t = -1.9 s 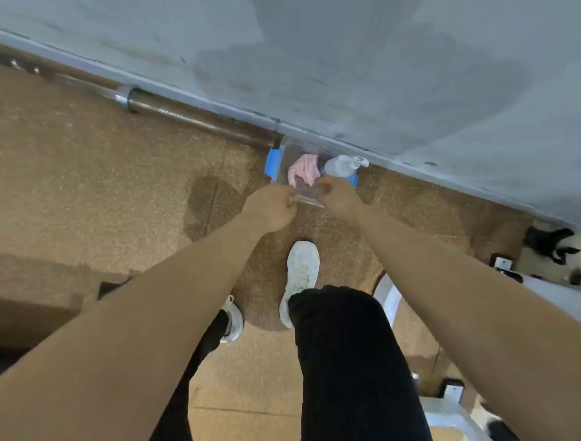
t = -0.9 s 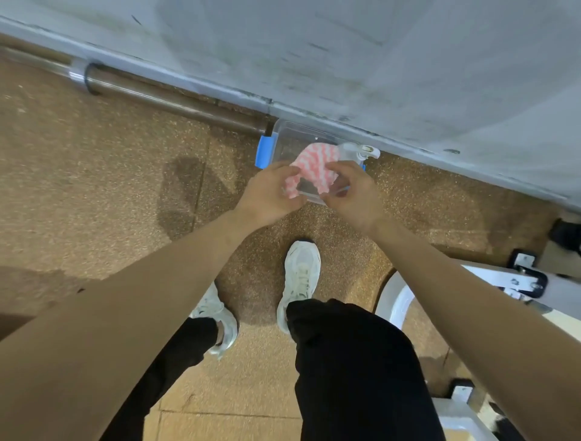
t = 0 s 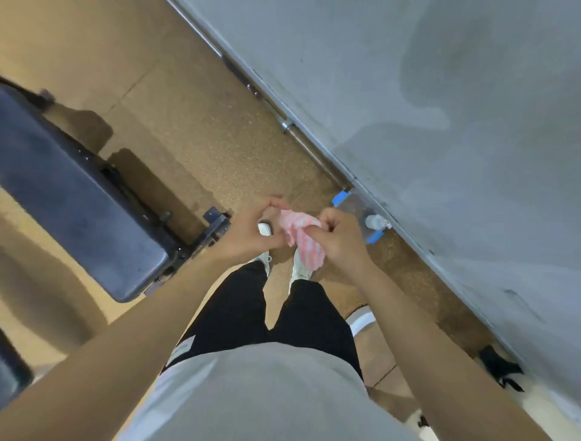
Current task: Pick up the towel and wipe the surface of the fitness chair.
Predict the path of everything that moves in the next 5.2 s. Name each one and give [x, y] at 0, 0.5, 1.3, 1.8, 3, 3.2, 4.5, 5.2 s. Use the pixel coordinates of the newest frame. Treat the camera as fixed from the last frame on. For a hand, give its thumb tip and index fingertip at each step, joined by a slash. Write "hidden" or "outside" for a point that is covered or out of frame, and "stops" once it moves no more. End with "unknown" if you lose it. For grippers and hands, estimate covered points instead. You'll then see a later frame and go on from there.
pink and white zigzag towel: [303, 235] [175, 258] [142, 272] [132, 258] [121, 266] [131, 249] [95, 237] [106, 274]
left hand: [290, 237]/[289, 210] [154, 255]/[171, 254] [144, 289]/[148, 288] [138, 276]/[131, 282] [144, 273]/[127, 284] [156, 266]/[143, 270] [152, 263]/[137, 287] [104, 282]/[93, 294]
right hand: [306, 229]/[327, 236] [208, 250]/[193, 237] [139, 240]/[137, 246] [137, 247]/[122, 245] [137, 270]/[118, 275] [147, 252]/[133, 253] [106, 249]/[87, 251] [110, 274]/[96, 282]

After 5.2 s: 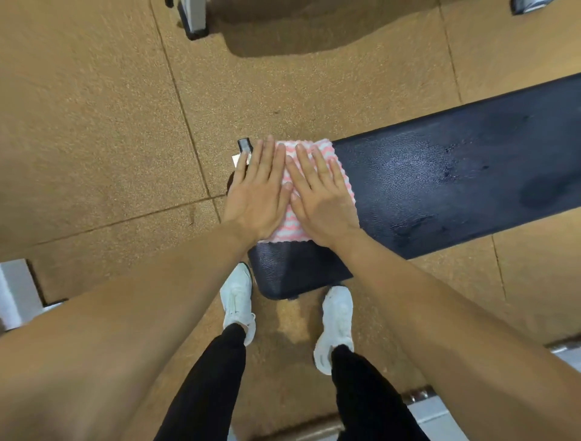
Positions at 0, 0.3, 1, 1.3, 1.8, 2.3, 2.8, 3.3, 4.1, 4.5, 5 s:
pink and white zigzag towel: [298, 189] [316, 188] [412, 178] [448, 155] [482, 143] [551, 121] outside outside outside [530, 188] [460, 212]
left hand: [285, 180]/[275, 144] [302, 182]/[278, 149] [402, 175]/[379, 143] [440, 151]/[420, 118] [475, 135]/[456, 98] [549, 115]/[533, 77] outside outside [566, 206]/[561, 168] [510, 222]/[496, 186] [441, 247]/[421, 214]
right hand: [294, 192]/[293, 159] [318, 184]/[325, 146] [415, 178]/[418, 143] [453, 152]/[457, 117] [488, 132]/[497, 97] [560, 114]/[571, 78] outside outside outside [524, 199]/[523, 167] [450, 249]/[444, 200]

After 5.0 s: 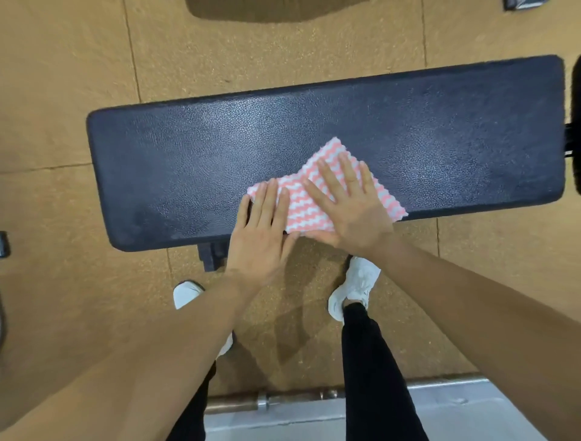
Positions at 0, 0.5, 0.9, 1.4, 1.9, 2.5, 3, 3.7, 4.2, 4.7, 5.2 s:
pink and white zigzag towel: [322, 193] [230, 205] [168, 213] [133, 205] [114, 193] [104, 135] [121, 115] [175, 99] [205, 105] [309, 90] [410, 81]
left hand: [295, 226]/[280, 188] [221, 237]/[206, 203] [156, 239]/[138, 209] [106, 228]/[102, 205] [107, 200]/[103, 181] [97, 143]/[94, 136] [108, 106]/[114, 112] [169, 96]/[174, 96] [196, 100]/[199, 101] [300, 80]/[298, 86] [400, 75]/[391, 83]
right hand: [307, 231]/[310, 178] [227, 239]/[221, 188] [161, 240]/[156, 198] [113, 229]/[101, 196] [77, 177]/[88, 168] [100, 115]/[114, 118] [126, 110]/[121, 111] [198, 71]/[197, 78] [241, 91]/[237, 93] [344, 77]/[345, 83] [451, 61]/[446, 68]

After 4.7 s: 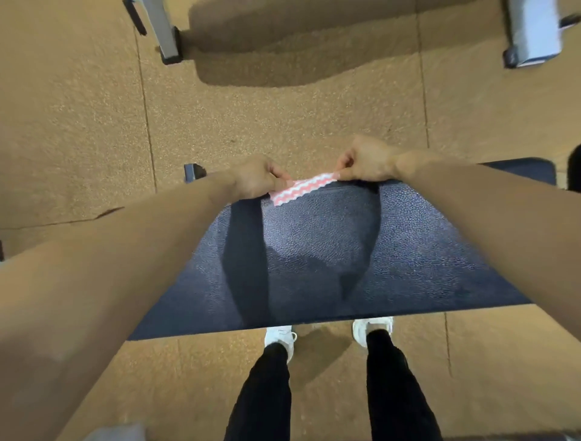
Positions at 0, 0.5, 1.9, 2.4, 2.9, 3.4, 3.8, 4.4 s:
pink and white zigzag towel: [302, 188] [400, 180] [557, 258] [573, 280] [547, 279] [527, 294] [516, 297] [447, 308]
left hand: [293, 183]/[293, 184] [391, 177]/[383, 179] [572, 244]/[562, 242] [575, 287]/[553, 281] [526, 315]/[534, 313] [516, 317]/[501, 313] [454, 305]/[466, 310] [429, 308]/[438, 316]
right hand: [336, 177]/[338, 181] [440, 165]/[437, 168] [561, 299]/[561, 305] [568, 303]/[577, 293] [569, 295]/[555, 285] [539, 302]/[520, 300] [515, 307]/[515, 307] [448, 314]/[446, 314]

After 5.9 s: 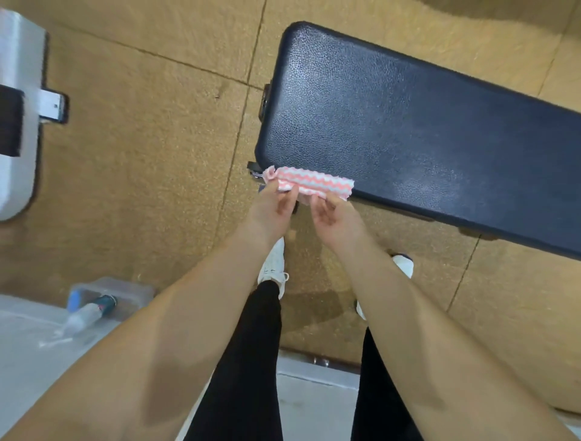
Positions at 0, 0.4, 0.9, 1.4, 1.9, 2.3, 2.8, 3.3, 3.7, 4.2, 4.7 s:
pink and white zigzag towel: [309, 182] [269, 163] [260, 160] [242, 143] [249, 129] [258, 86] [309, 136] outside outside outside outside
left hand: [288, 186]/[286, 189] [258, 163]/[260, 157] [253, 149]/[246, 152] [244, 166]/[244, 159] [255, 140]/[259, 148] [261, 107]/[262, 115] [291, 103]/[294, 106] outside outside outside outside
right hand: [319, 192]/[319, 193] [280, 181]/[277, 183] [269, 209]/[263, 186] [253, 144]/[253, 147] [255, 110]/[254, 111] [275, 48]/[277, 54] [347, 139]/[340, 127] outside outside outside outside

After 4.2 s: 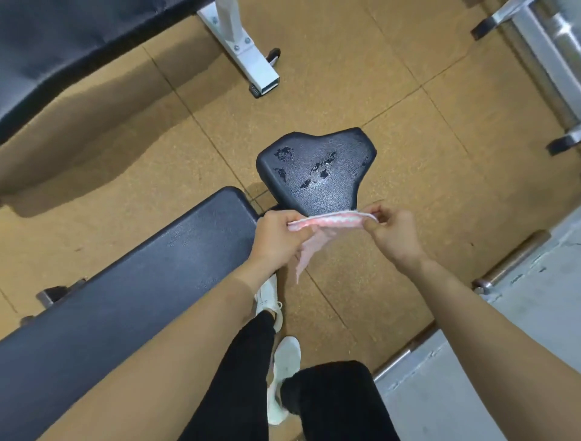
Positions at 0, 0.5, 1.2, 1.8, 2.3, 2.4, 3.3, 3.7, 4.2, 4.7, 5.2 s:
pink and white zigzag towel: [322, 229] [293, 124] [294, 160] [317, 166] [321, 201] [319, 204] [306, 153] [338, 146] [345, 156] [328, 208] [335, 218]
left hand: [314, 229]/[313, 230] [275, 155]/[275, 152] [274, 174]/[266, 161] [260, 212]/[242, 190] [260, 216]/[243, 192] [260, 214]/[243, 192] [262, 219]/[243, 191] [264, 221]/[244, 195] [266, 221]/[247, 195] [264, 220]/[246, 195] [260, 221]/[247, 195]
right hand: [366, 222]/[361, 218] [329, 135]/[323, 133] [275, 160]/[270, 137] [300, 177]/[297, 148] [306, 219]/[306, 187] [303, 221]/[305, 190] [286, 150]/[288, 127] [320, 132]/[337, 132] [338, 151]/[363, 133] [321, 207]/[351, 201] [354, 200]/[340, 218]

